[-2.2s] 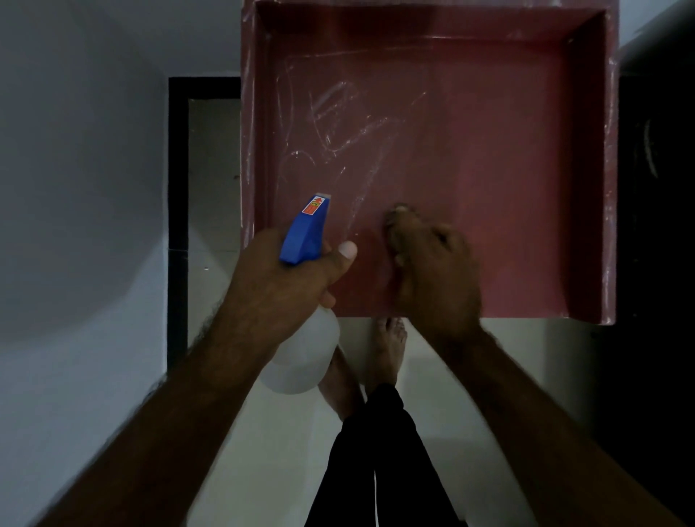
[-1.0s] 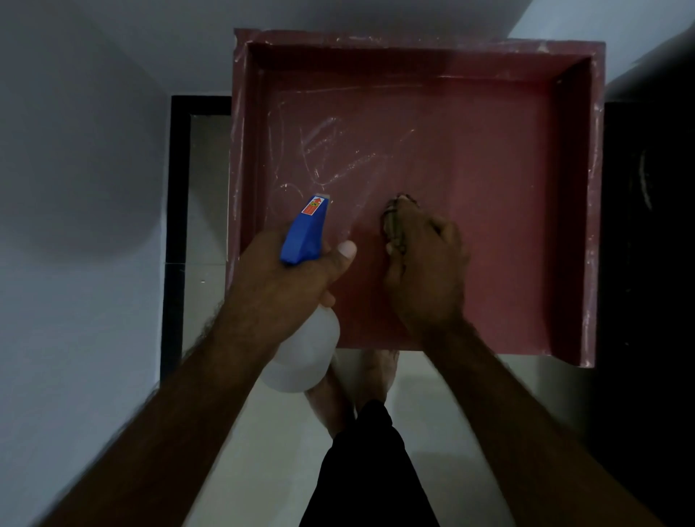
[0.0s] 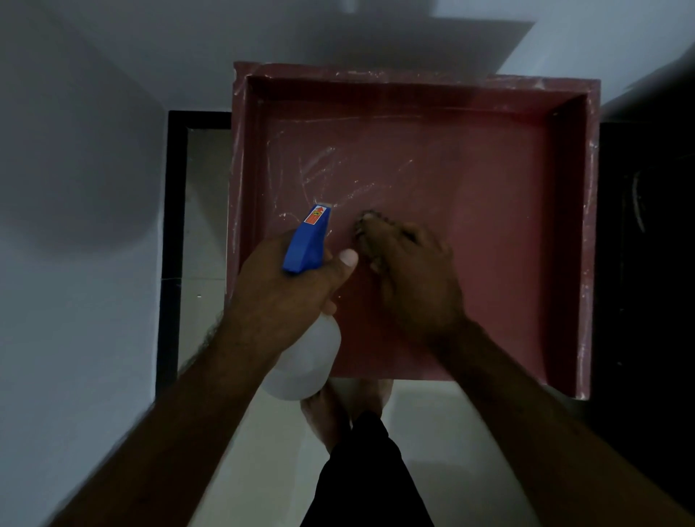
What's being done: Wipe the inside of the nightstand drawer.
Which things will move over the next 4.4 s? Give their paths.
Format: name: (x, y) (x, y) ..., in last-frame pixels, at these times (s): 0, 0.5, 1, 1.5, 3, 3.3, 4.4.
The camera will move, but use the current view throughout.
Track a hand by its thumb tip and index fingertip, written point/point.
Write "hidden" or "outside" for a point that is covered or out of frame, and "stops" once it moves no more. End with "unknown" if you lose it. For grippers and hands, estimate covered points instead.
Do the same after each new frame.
white spray bottle with blue nozzle: (308, 344) (309, 329) (312, 309) (316, 296) (316, 271) (311, 276) (297, 308)
green checkered cloth: (367, 236) (401, 208) (378, 199) (366, 185) (377, 136) (405, 133) (347, 167)
left hand: (349, 249)/(325, 268) (350, 232)/(328, 250) (351, 217)/(331, 238) (354, 202)/(333, 222) (354, 178)/(332, 199) (347, 182)/(325, 207) (331, 209)/(314, 231)
right hand: (388, 266)/(372, 219) (412, 238)/(408, 188) (387, 230)/(380, 185) (392, 209)/(379, 166) (386, 155)/(385, 107) (409, 157)/(405, 115) (365, 195)/(354, 147)

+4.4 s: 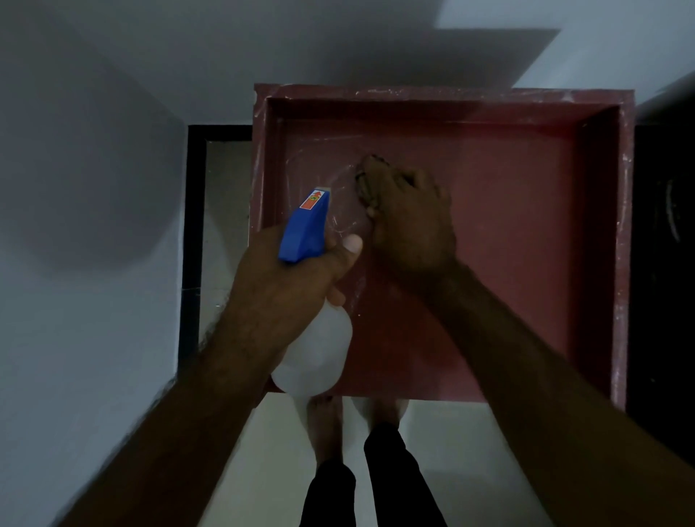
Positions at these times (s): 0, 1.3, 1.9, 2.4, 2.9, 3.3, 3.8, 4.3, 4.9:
white spray bottle with blue nozzle: (319, 337) (292, 396) (280, 419) (280, 448) (275, 493) (263, 509) (246, 508) (239, 496) (235, 487)
green checkered cloth: (366, 185) (356, 254) (400, 280) (386, 310) (364, 338) (368, 349) (323, 367) (323, 356) (377, 322)
left hand: (353, 236)/(336, 257) (339, 301)/(320, 314) (330, 324)/(311, 330) (324, 354)/(306, 357) (313, 397)/(301, 403) (296, 413)/(287, 422) (273, 408)/(266, 415) (268, 397)/(261, 408) (282, 394)/(267, 402)
right hand: (384, 212)/(373, 164) (371, 288)/(365, 245) (403, 312)/(407, 266) (392, 339)/(395, 294) (371, 367)/(365, 323) (374, 379)/(365, 335) (341, 396)/(322, 359) (354, 379)/(336, 338) (380, 350)/(390, 301)

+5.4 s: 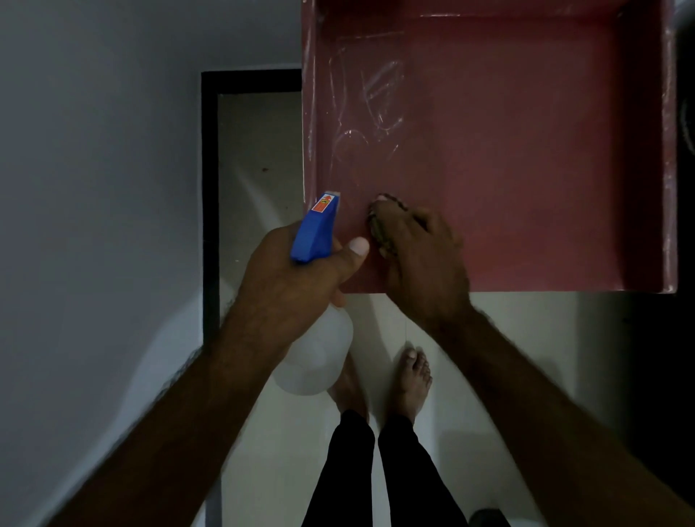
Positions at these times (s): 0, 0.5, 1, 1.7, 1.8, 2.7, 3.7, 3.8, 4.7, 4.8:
white spray bottle with blue nozzle: (320, 337) (306, 311) (311, 280) (306, 239) (306, 235) (306, 193) (306, 163) (307, 164) (300, 138) (297, 141)
green checkered cloth: (379, 225) (382, 201) (404, 174) (400, 147) (398, 144) (375, 119) (408, 79) (374, 86) (385, 50) (408, 38)
left hand: (359, 237)/(342, 258) (352, 203)/(331, 232) (352, 178)/(332, 203) (355, 135)/(334, 173) (356, 131)/(334, 170) (356, 79)/(336, 133) (353, 56)/(332, 100) (352, 63)/(332, 99) (344, 23)/(326, 87) (341, 26)/(322, 86)
right hand: (393, 252)/(386, 205) (401, 224)/(401, 176) (411, 202)/(417, 156) (410, 172)/(413, 125) (406, 169)/(410, 121) (389, 147)/(381, 99) (411, 111)/(412, 60) (387, 117)/(381, 62) (405, 74)/(405, 21) (420, 69)/(424, 15)

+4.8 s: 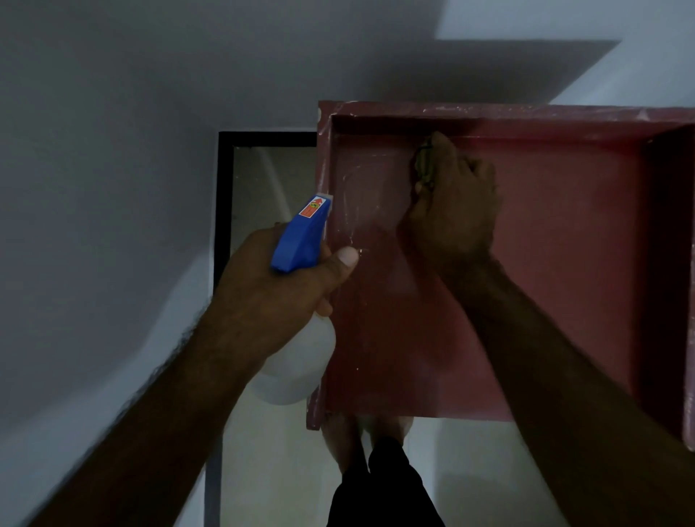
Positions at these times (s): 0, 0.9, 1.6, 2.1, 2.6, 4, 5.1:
white spray bottle with blue nozzle: (302, 346) (284, 348) (275, 363) (272, 391) (268, 433) (261, 496) outside
green checkered cloth: (425, 164) (377, 161) (381, 164) (354, 213) (346, 261) (342, 347) (341, 415)
left hand: (351, 246)/(331, 260) (323, 247)/(308, 267) (316, 262)/(300, 282) (313, 292)/(298, 307) (311, 331)/(296, 345) (303, 395)/(288, 409) (325, 512)/(309, 515)
right hand: (435, 195)/(442, 143) (383, 187)/(386, 131) (391, 190)/(392, 134) (363, 237)/(354, 197) (357, 278)/(350, 235) (342, 377)/(343, 322) (362, 439)/(340, 401)

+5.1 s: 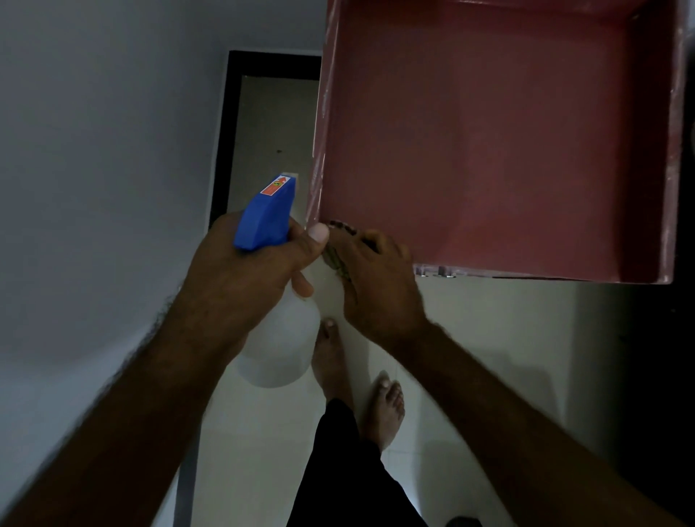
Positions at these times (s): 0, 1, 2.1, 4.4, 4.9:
white spray bottle with blue nozzle: (286, 325) (269, 334) (256, 85) (529, 225) (452, 304)
green checkered cloth: (337, 250) (337, 241) (356, 3) hidden hidden
left hand: (324, 225)/(306, 244) (301, 233)/(287, 252) outside/(281, 29) (576, 136)/(584, 155) (504, 213)/(509, 239)
right hand: (355, 280)/(336, 232) (360, 258)/(339, 210) (348, 25)/outside unknown

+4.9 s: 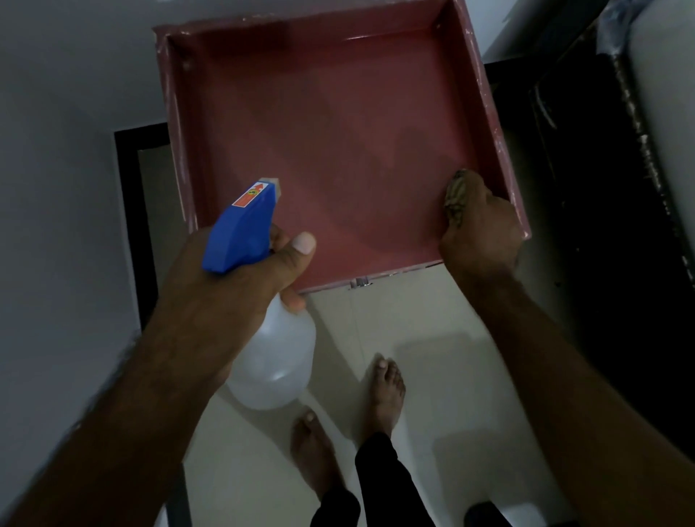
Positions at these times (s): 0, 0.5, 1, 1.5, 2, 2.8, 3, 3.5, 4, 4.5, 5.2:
white spray bottle with blue nozzle: (277, 337) (208, 416) (145, 487) (176, 470) (168, 422) (143, 426) (132, 429) (130, 402) (129, 376) (130, 358) (122, 334)
green checkered cloth: hidden (278, 245) (267, 295) (305, 291) (286, 285) (189, 277) (199, 302) (204, 300) (203, 281) (209, 264) (193, 192)

